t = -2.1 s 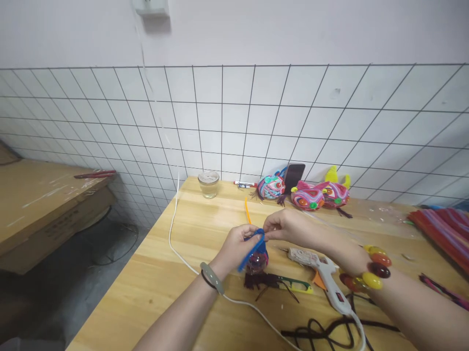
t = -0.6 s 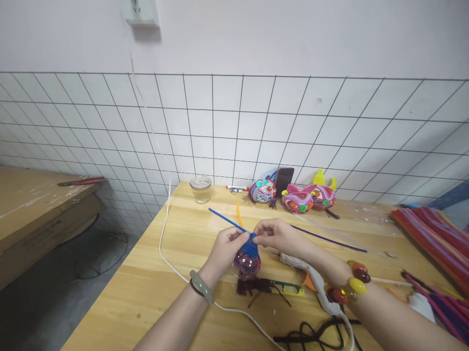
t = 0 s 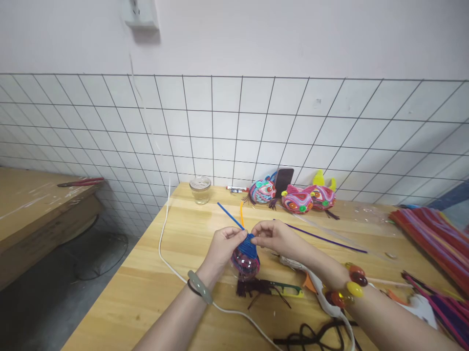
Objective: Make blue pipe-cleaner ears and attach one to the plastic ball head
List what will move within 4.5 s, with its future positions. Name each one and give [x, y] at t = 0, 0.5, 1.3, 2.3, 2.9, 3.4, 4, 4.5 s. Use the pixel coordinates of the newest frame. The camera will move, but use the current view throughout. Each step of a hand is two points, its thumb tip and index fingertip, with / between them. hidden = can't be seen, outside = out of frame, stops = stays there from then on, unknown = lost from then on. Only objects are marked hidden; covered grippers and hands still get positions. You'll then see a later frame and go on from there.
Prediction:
left hand: [250, 232]/[249, 238] [249, 234]/[247, 239] [252, 240]/[253, 233] [252, 242]/[251, 236] [249, 235]/[250, 236] stops
right hand: [251, 243]/[253, 242] [249, 243]/[249, 243] [249, 240]/[251, 236] [250, 236]/[251, 241] [251, 234]/[250, 241] stops

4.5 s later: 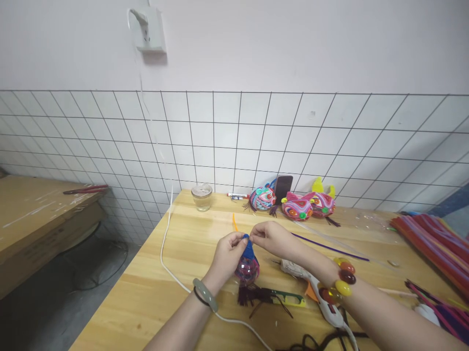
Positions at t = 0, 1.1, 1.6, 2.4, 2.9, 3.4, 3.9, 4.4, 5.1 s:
plastic ball head with blue pipe-cleaner ear: [248, 267] [244, 261] [243, 262] [242, 262] [246, 261] [244, 258] [242, 252] [238, 253] [235, 253]
left hand: [252, 240]/[253, 241] [245, 241]/[245, 234] [242, 243]/[244, 238] [241, 246]/[243, 245] [246, 252]/[248, 245] [242, 242]/[244, 237] [239, 237]/[239, 232] [228, 227]/[232, 230] [225, 224]/[232, 221]
right hand: [252, 239]/[252, 244] [338, 301]/[325, 299] unknown

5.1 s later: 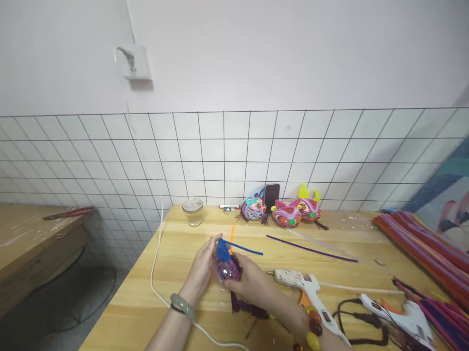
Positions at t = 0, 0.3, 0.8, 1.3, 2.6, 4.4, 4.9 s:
plastic ball head with blue pipe-cleaner ear: [226, 268] [228, 269] [232, 248] [228, 255] [239, 299] [226, 249] [229, 252]
right hand: [227, 283]/[226, 257] [227, 286]/[226, 257] [239, 266]/[235, 241] [233, 283]/[228, 261] [248, 260]/[247, 267] unknown

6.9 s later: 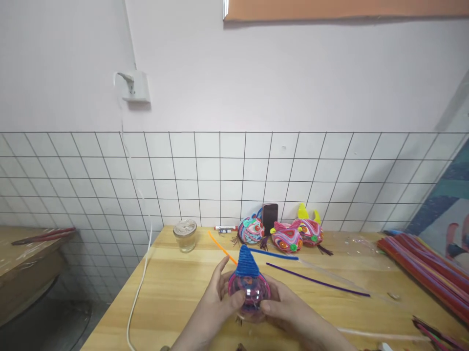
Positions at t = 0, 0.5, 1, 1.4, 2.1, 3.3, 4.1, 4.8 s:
plastic ball head with blue pipe-cleaner ear: [248, 291] [240, 296] [244, 302] [242, 301] [227, 284] [254, 281] [236, 282] [231, 286]
left hand: [240, 290]/[231, 257] [243, 299]/[241, 268] [249, 302]/[250, 275] [245, 296]/[247, 274] [229, 283]/[224, 263] [229, 271]/[238, 269] [246, 302]/[236, 261] [244, 291]/[233, 270]
right hand: [263, 308]/[242, 279] [258, 304]/[241, 273] [248, 273]/[246, 283] [248, 274]/[244, 278] [302, 308]/[289, 295] [256, 299]/[260, 266] [276, 321]/[274, 273] outside/[394, 324]

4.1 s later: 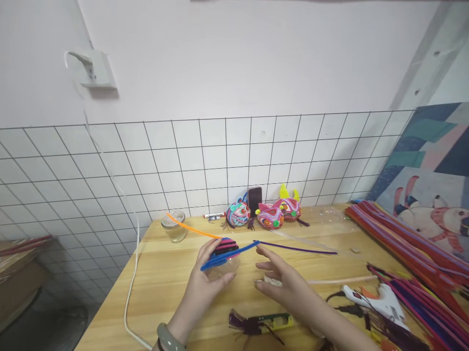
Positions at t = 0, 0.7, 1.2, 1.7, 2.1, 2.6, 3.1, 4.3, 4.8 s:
left hand: [232, 273]/[222, 241] [232, 266]/[222, 251] [230, 261]/[222, 254] [227, 261]/[220, 254] [228, 265]/[223, 255] [227, 263]/[221, 254] [233, 260]/[224, 251] stops
right hand: [259, 284]/[257, 246] [369, 291]/[349, 269] [367, 287]/[350, 272] [377, 292]/[364, 278] [355, 295]/[344, 282] [378, 292]/[363, 281] [432, 302]/[421, 303] unknown

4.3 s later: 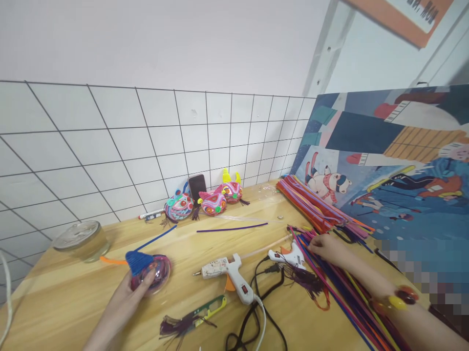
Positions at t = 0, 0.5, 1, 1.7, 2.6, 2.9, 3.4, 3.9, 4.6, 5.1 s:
plastic ball head with blue pipe-cleaner ear: [151, 273] [141, 280] [136, 277] [116, 283] [124, 283] [122, 285] [106, 296] [100, 297] stops
long blue pipe cleaner: hidden [325, 255] [320, 192] [254, 242] [260, 243] [254, 240] [232, 251] [222, 252] [217, 246] [212, 250]
left hand: [156, 269]/[153, 263] [152, 274]/[152, 264] [143, 270]/[146, 260] [125, 272]/[133, 262] [136, 272]/[137, 265] [136, 274]/[136, 266] [116, 283]/[123, 277] [66, 281]/[53, 271] [151, 306]/[163, 298] [157, 316]/[171, 298]

